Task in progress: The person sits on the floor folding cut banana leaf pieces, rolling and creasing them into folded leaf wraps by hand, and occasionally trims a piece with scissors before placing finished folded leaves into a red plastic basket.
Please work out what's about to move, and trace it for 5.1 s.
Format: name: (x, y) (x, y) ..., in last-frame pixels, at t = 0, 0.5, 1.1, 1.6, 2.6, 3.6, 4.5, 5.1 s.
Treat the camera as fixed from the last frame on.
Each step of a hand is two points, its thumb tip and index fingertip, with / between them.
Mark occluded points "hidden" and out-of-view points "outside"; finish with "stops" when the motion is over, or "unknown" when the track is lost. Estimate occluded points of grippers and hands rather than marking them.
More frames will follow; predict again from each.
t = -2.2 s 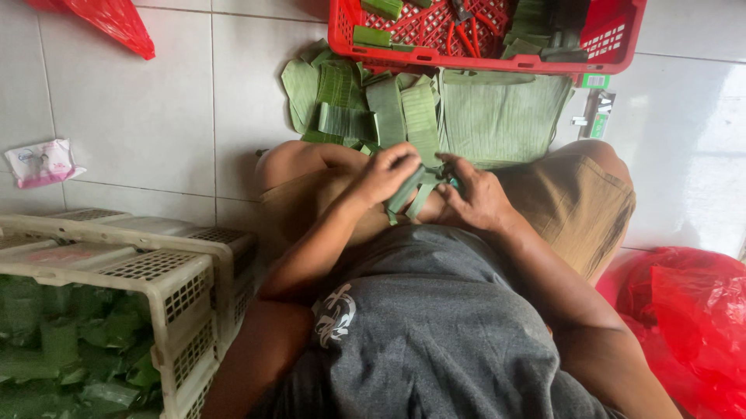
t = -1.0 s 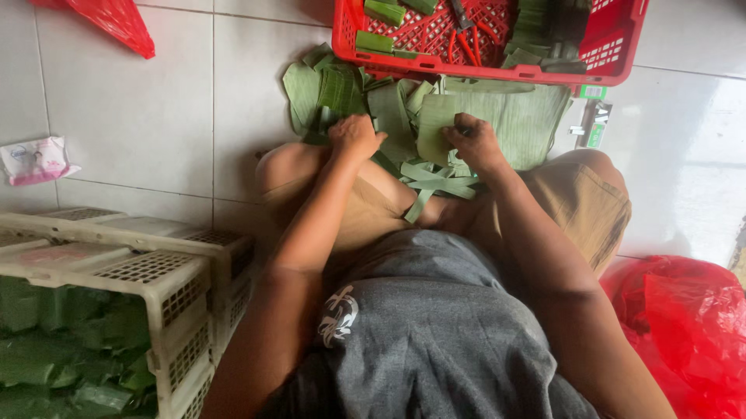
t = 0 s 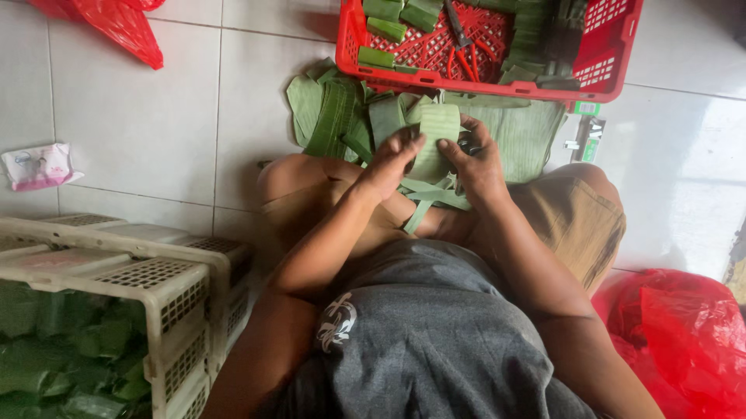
small green stapler: (469, 143) hidden hidden hidden hidden hidden (501, 188) (512, 154)
small banana leaf piece: (435, 140) (420, 154) (430, 163) (425, 149) (429, 173) (433, 177) (482, 150) (492, 141)
small rolled leaf packet: (421, 15) (421, 15) (417, 19) (444, 43) (432, 157) hidden hidden hidden
large banana leaf sheet: (513, 137) (513, 137) (513, 137) (513, 137) (513, 137) (513, 137) (493, 136) (491, 134)
left hand: (421, 138)/(427, 133) (420, 141)/(425, 136) (434, 145)/(433, 139) (419, 135)/(422, 128) (426, 152)/(430, 146) (418, 157)/(429, 157) (437, 144)/(442, 143) (460, 113)/(453, 115)
right hand: (440, 145)/(452, 121) (453, 81)/(450, 67) (422, 23)/(425, 17) (454, 65)/(460, 42) (454, 196)/(450, 180) (437, 193)/(446, 172) (484, 155)/(489, 143) (492, 145)/(501, 134)

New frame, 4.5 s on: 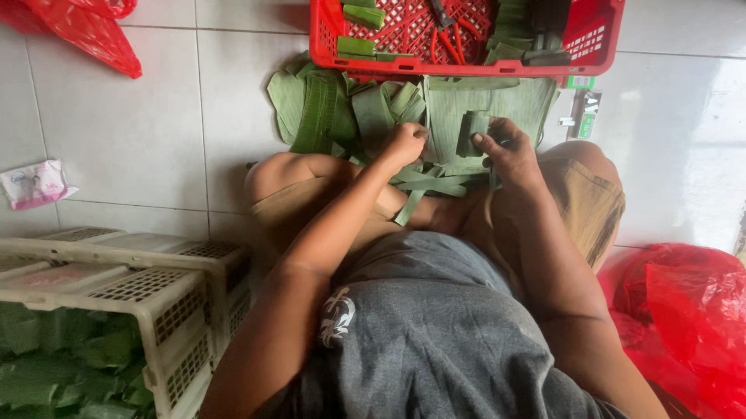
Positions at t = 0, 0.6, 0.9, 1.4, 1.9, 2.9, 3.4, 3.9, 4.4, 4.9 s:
small green stapler: (494, 172) (504, 136) (509, 138) (465, 180) (458, 183) (455, 174) hidden hidden hidden hidden
small banana leaf piece: (472, 134) (483, 124) (485, 125) (437, 147) hidden hidden hidden hidden hidden hidden
large banana leaf sheet: (484, 119) (481, 117) (469, 120) (425, 143) (422, 162) (418, 183) (418, 201) (415, 214) stops
left hand: (426, 131)/(432, 130) (447, 98)/(441, 100) (441, 96)/(444, 95) (415, 142)/(424, 120) (427, 164)/(426, 142) (420, 175)/(416, 151) (411, 162)/(412, 164) (405, 175)/(410, 168) (409, 167)/(417, 164) (426, 172)/(422, 173)
right hand: (474, 139)/(479, 127) (482, 129)/(491, 116) (485, 129)/(491, 119) (446, 152)/(452, 139) (441, 156)/(437, 150) (433, 170)/(436, 151) (427, 163)/(422, 163) (425, 181)/(422, 171) (430, 181)/(430, 173) (436, 171)/(437, 167)

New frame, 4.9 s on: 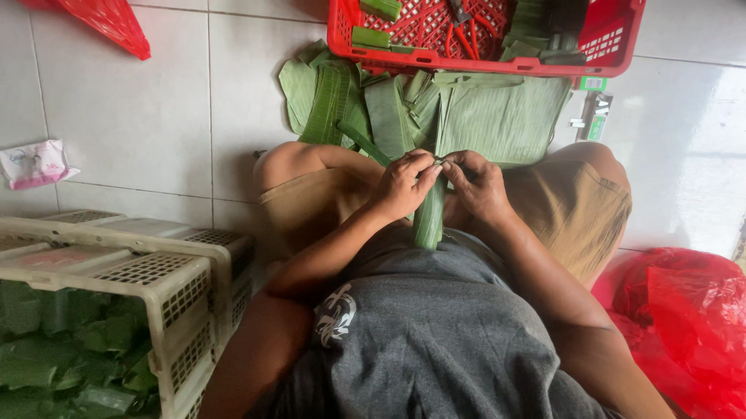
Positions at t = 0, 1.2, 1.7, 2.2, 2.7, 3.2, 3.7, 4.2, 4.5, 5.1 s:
small green stapler: hidden (449, 189) (440, 185) (488, 162) (477, 181) hidden hidden hidden hidden (447, 221)
large banana leaf sheet: (429, 209) (410, 210) (408, 207) (427, 169) (438, 191) (435, 222) (435, 220) (433, 226) (430, 209) (416, 194)
left hand: (437, 167)/(432, 168) (436, 174)/(431, 172) (432, 174)/(426, 174) (397, 131)/(431, 132) (442, 183)/(436, 153) (429, 196)/(436, 190) (432, 200)/(422, 185) (440, 208)/(432, 193) (439, 177)/(433, 176) (421, 157)/(428, 165)
right hand: (447, 167)/(448, 163) (440, 205)/(450, 168) (433, 199)/(449, 183) (466, 160)/(474, 133) (458, 178)/(462, 166) (450, 192)/(450, 191) (445, 203)/(445, 197) (445, 201)/(447, 195) (448, 179)/(449, 175) (441, 195)/(437, 182)

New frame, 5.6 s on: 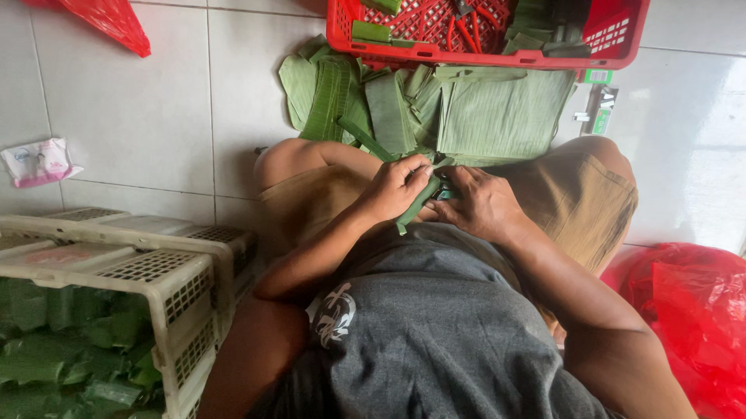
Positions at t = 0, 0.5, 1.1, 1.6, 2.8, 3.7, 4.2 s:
small green stapler: (446, 191) (443, 189) (480, 156) (472, 154) hidden (462, 148) (469, 156)
large banana leaf sheet: (420, 200) (420, 197) (118, 156) hidden hidden hidden hidden
small banana leaf piece: hidden hidden hidden hidden (406, 108) (419, 132) (438, 119)
left hand: (430, 170)/(428, 171) (433, 174)/(430, 177) (109, 174)/(119, 137) (256, 105)/(251, 84) (419, 129)/(384, 79) (396, 117)/(397, 120) (409, 122)/(412, 127)
right hand: (434, 208)/(444, 169) (432, 199)/(450, 181) (461, 162)/(473, 146) (458, 157)/(463, 141) (425, 119)/(428, 127) (441, 121)/(448, 125) (447, 120)/(447, 97)

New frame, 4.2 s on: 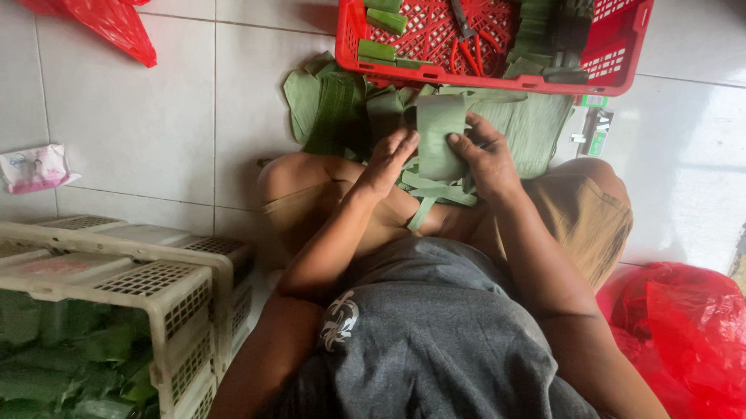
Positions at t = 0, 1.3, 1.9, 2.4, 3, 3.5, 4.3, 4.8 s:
small green stapler: (471, 175) hidden hidden hidden hidden hidden (511, 198) (506, 195)
small banana leaf piece: (441, 137) (431, 142) (428, 132) (431, 173) (440, 169) (442, 181) (497, 157) (496, 154)
small rolled leaf packet: (377, 51) (378, 54) (425, 141) (434, 152) hidden hidden hidden hidden
large banana leaf sheet: (522, 133) (522, 133) (522, 133) (522, 133) (522, 133) (522, 133) (507, 130) (508, 127)
left hand: (411, 139)/(414, 143) (432, 125)/(434, 120) (407, 126)/(419, 126) (420, 144)/(428, 135) (429, 171)/(439, 170) (436, 182)/(442, 170) (449, 116)/(453, 112) (465, 121)/(455, 126)
right hand: (450, 139)/(451, 117) (379, 66)/(385, 40) (436, 145)/(436, 128) (457, 189)/(450, 182) (459, 208)/(450, 191) (452, 194)/(463, 183) (504, 159)/(507, 149) (504, 157)/(505, 146)

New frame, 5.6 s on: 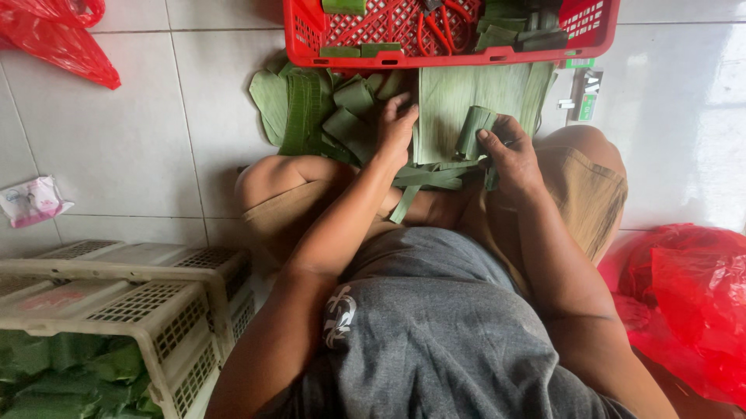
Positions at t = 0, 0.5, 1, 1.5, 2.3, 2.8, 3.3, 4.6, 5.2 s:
small green stapler: (491, 175) (487, 175) (474, 181) (460, 187) hidden hidden hidden hidden (452, 206)
large banana leaf sheet: (466, 108) (409, 139) (436, 176) (415, 169) (417, 178) (424, 195) (418, 202) (416, 216) (411, 209)
left hand: (419, 98)/(415, 90) (384, 120)/(406, 114) (433, 172)/(434, 149) (424, 168)/(421, 157) (424, 173)/(419, 148) (430, 193)/(427, 153) (418, 158)/(421, 151) (416, 178)/(411, 171) (412, 161)/(426, 173)
right hand: (482, 132)/(483, 121) (476, 141)/(482, 125) (439, 172)/(437, 157) (443, 182)/(437, 160) (439, 175)/(441, 159) (445, 178)/(447, 168) (433, 161)/(434, 160) (431, 176)/(433, 168) (447, 171)/(441, 174)

